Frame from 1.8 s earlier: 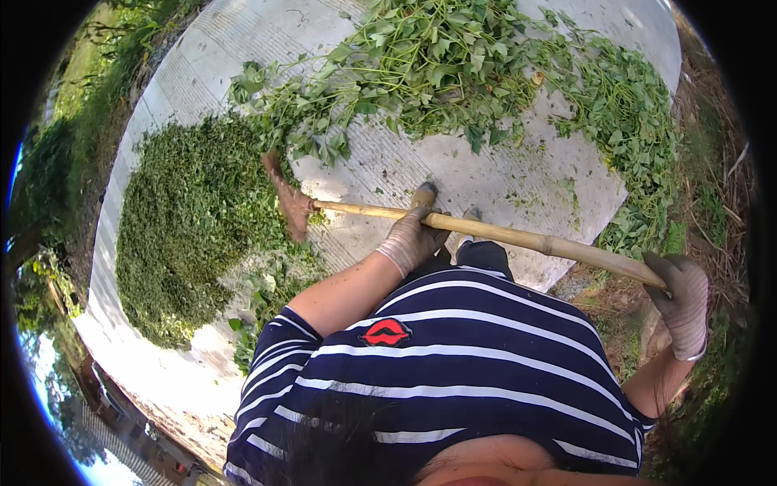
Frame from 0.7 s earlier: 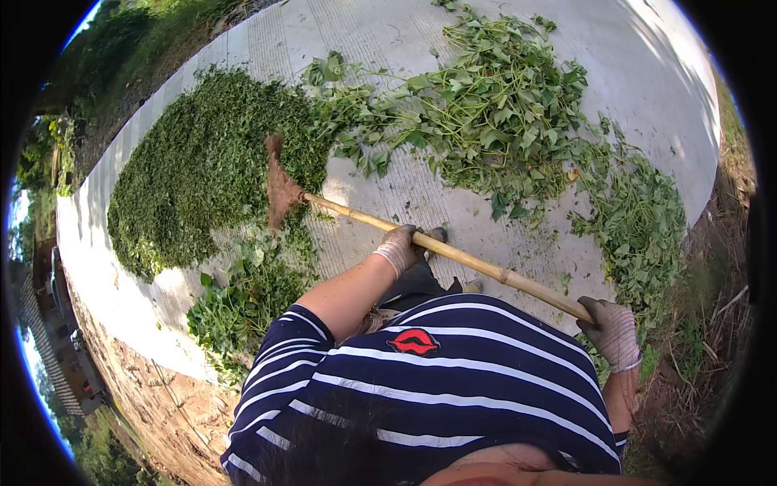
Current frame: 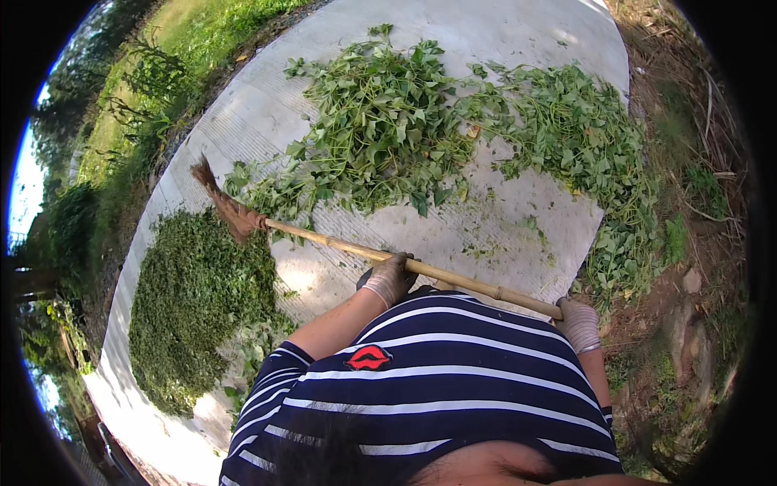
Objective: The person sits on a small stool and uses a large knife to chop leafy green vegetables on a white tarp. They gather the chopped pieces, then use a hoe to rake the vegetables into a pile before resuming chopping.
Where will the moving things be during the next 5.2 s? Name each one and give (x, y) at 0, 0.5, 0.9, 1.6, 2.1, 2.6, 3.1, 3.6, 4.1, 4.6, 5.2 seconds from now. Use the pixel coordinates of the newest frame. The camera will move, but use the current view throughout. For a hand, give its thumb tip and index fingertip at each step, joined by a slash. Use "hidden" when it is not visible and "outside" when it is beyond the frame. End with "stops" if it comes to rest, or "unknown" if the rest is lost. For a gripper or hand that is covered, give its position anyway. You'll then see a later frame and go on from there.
bamboo-handled hoe: (358, 250) (313, 189) (248, 99) stops
large armful of leafy vines: (382, 124) (382, 124) (382, 124) (382, 124) (382, 124) (381, 147) (395, 158) (426, 170) (444, 228) (454, 248) (440, 258)
left hand: (401, 254)/(405, 256) (347, 196)/(351, 198) (231, 112)/(224, 114) (307, 184)/(293, 191) (336, 147)/(311, 152) (360, 119)/(332, 122) (395, 159)/(388, 168) (465, 164)/(452, 167) (497, 246)/(480, 241) (510, 269)/(491, 266) (478, 320)/(456, 310)
right hand: (556, 318)/(563, 310) (486, 288)/(493, 285) (370, 110)/(368, 89) (480, 186)/(482, 181) (449, 161)/(465, 155) (390, 122)/(407, 110) (430, 173)/(440, 175) (527, 183)/(518, 176) (571, 231)/(562, 221) (577, 243)/(570, 236) (553, 279)/(544, 269)

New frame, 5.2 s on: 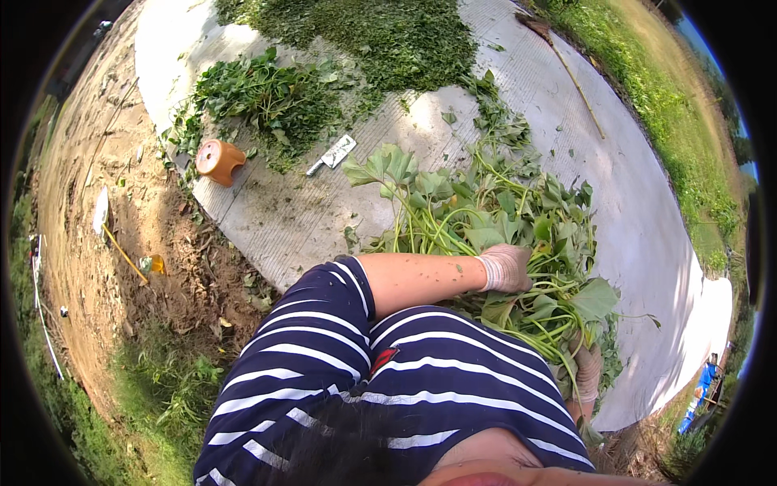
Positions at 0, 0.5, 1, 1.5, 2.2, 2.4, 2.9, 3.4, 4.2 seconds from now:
large armful of leafy vines: (504, 249) (397, 217) stops
left hand: (526, 285)/(517, 264) (276, 243)/(275, 225) (229, 330)/(232, 330) (227, 314)/(230, 314) (171, 247)/(176, 249) (171, 237)/(174, 239) (197, 193)/(204, 188) (187, 138)/(197, 133) (179, 95)/(181, 96)
right hand: (574, 344)/(570, 336) (473, 292)/(484, 285) (434, 258)/(438, 251) (457, 246)/(460, 242) (234, 165)/(245, 158) (229, 166)/(237, 158) (199, 179)/(204, 176) (215, 116)/(212, 109) (198, 129)/(206, 134)

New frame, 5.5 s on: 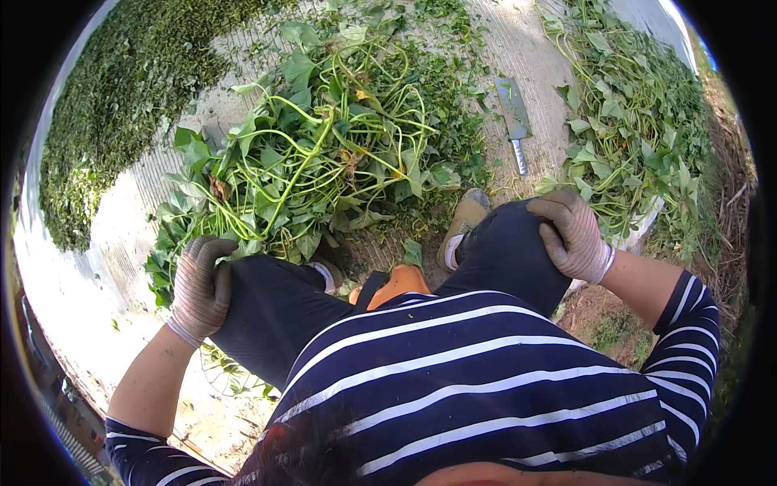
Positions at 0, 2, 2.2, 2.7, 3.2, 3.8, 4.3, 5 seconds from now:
small bunch of leafy vines: (322, 152) (322, 152) (357, 130) (353, 123) (294, 135) (289, 148) (256, 165) (344, 139)
left hand: (221, 267)/(229, 249) (292, 64)/(283, 48) (348, 123)/(307, 97) (345, 164)/(307, 118) (247, 158)/(239, 142) (254, 172)/(255, 154) (245, 227)/(223, 189) (343, 197)/(342, 162)
right hand: (546, 228)/(536, 207) (520, 247)/(530, 221) (595, 199)/(604, 183) (501, 172)/(514, 165) (459, 157)/(454, 135) (337, 132)/(376, 130) (290, 144)/(302, 123) (386, 128)/(402, 111)

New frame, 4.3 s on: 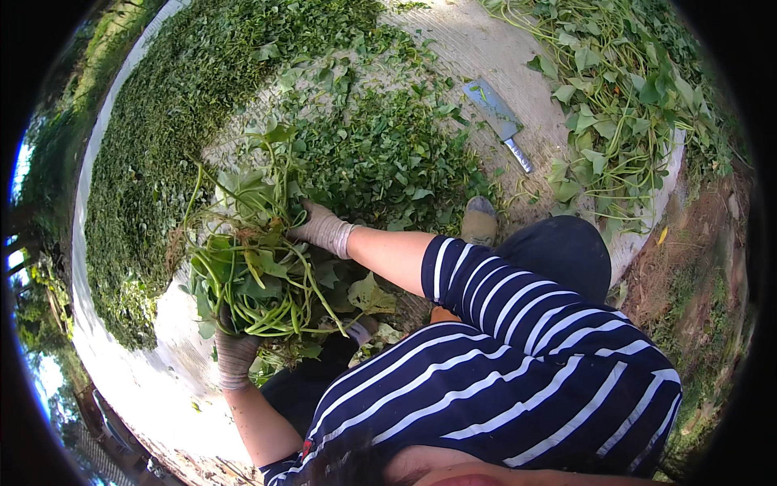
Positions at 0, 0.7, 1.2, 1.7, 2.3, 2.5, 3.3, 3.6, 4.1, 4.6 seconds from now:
small bunch of leafy vines: (267, 261) (341, 207) (309, 220) (303, 231) (320, 218) (317, 216) (319, 210) (299, 216) (306, 200) (327, 197)
left hand: (270, 317)/(246, 289) (362, 259)/(354, 225) (356, 262)/(358, 240) (353, 278)/(319, 229) (356, 255)/(342, 219) (345, 248)/(339, 220) (353, 241)/(336, 220) (357, 248)/(315, 196) (325, 227)/(318, 203) (322, 223)/(320, 200)
right hand: (292, 232)/(300, 207) (371, 186)/(387, 160) (374, 258)/(318, 228) (346, 230)/(343, 217) (362, 243)/(367, 229) (360, 247)/(351, 211) (362, 213)/(357, 209) (347, 223)/(343, 215) (360, 195)/(334, 173) (515, 158)/(525, 157)

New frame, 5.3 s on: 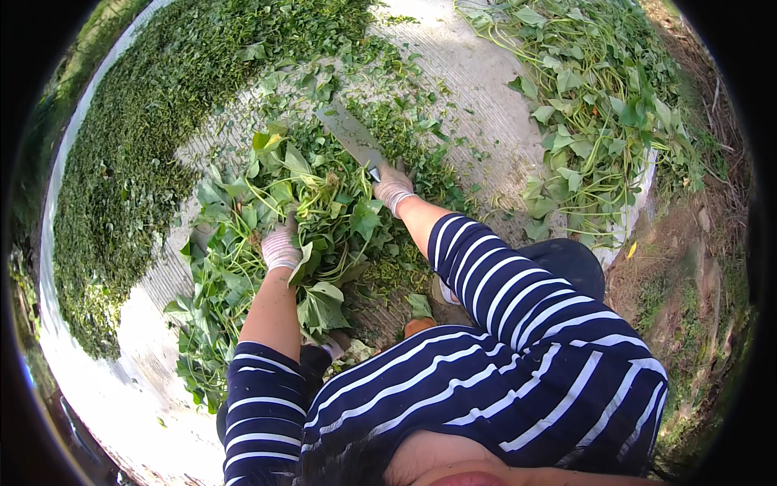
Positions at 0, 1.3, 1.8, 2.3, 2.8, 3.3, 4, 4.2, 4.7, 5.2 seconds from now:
small bunch of leafy vines: (303, 207) (284, 209) (282, 209) (278, 210) (297, 203) (295, 202) (293, 205) (291, 204) (286, 204) (285, 208)
steel cleaver: (352, 137) (344, 134) (337, 140) (281, 157) (350, 173) (367, 191) (353, 121) (364, 205) (336, 190) (326, 156)
left hand: (288, 237)/(288, 211) (286, 236)/(277, 206) (287, 233)/(279, 202) (295, 233)/(288, 218) (304, 228)/(297, 211) (297, 230)/(287, 208) (287, 219)/(283, 210) (289, 224)/(285, 212) (292, 229)/(289, 216) (293, 230)/(288, 217)
right hand: (377, 179)/(381, 163) (362, 182)/(367, 166) (345, 204)/(353, 185) (326, 203)/(325, 184) (378, 214)/(391, 208) (386, 221)/(395, 218) (371, 201)/(379, 201) (373, 236)/(382, 233) (367, 223)/(372, 219) (357, 198)/(361, 192)

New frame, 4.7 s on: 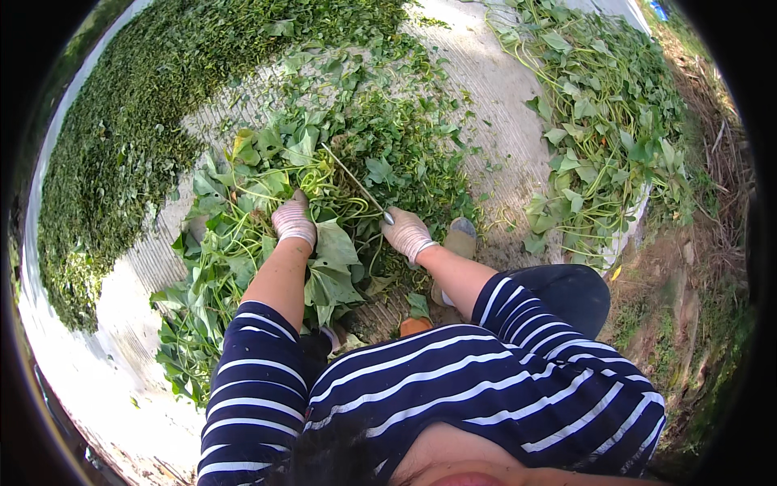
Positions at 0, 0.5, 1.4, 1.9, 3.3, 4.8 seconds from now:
small bunch of leafy vines: (295, 188) (293, 193) (289, 195) (288, 196) (285, 197) (277, 211)
steel cleaver: (354, 181) (351, 146) (352, 170) (343, 148) (355, 212) (270, 83)
left hand: (298, 215)/(296, 201) (299, 217)/(296, 202) (300, 216)/(295, 204) (299, 213)/(294, 201) (309, 228)/(291, 205) (296, 227)/(293, 220)
right hand: (380, 219)/(384, 215) (375, 193)/(378, 187) (378, 202)/(383, 193) (373, 191)/(380, 187) (373, 257)/(375, 252) (322, 158)/(326, 155)

